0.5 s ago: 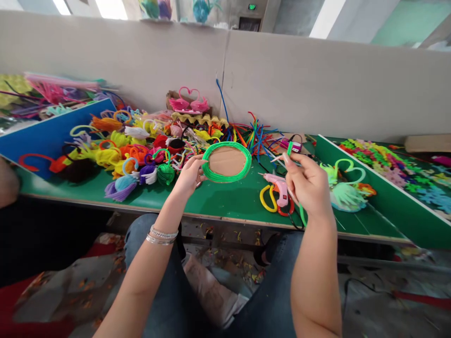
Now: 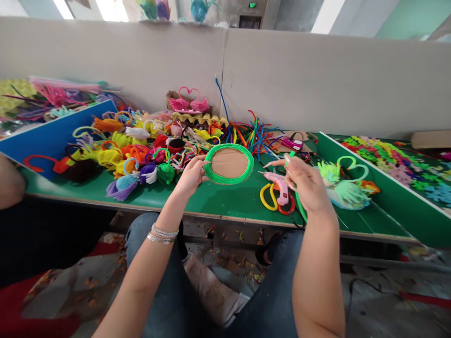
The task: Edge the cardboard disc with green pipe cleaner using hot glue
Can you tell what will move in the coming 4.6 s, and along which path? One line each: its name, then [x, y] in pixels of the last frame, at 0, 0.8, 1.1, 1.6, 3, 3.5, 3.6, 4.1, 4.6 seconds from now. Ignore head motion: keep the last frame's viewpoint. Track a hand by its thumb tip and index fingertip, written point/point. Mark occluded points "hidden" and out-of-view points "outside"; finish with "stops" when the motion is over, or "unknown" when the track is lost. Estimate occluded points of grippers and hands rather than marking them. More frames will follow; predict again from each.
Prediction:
cardboard disc with green rim: [229, 164] [234, 170] [236, 170] [236, 176] [237, 187] [237, 189] [236, 190] [235, 192] [235, 194]
green pipe cleaner: [300, 202] [305, 172] [322, 175] [307, 205] [266, 173] [269, 173] [268, 172] [284, 192] [272, 182]
left hand: [209, 162]/[208, 159] [214, 166]/[214, 161] [211, 165]/[217, 161] [214, 169]/[217, 163] [221, 175]/[224, 172] [220, 176]/[224, 173] [221, 177]/[224, 173] [224, 179]/[226, 175] [225, 180]/[229, 175]
right hand: [287, 161]/[276, 167] [313, 159]/[291, 165] [318, 172]/[308, 182] [297, 168]/[299, 173] [265, 172]/[270, 185] [270, 175]/[265, 174] [270, 174]/[266, 176] [242, 181]/[243, 186] [237, 179]/[239, 183]

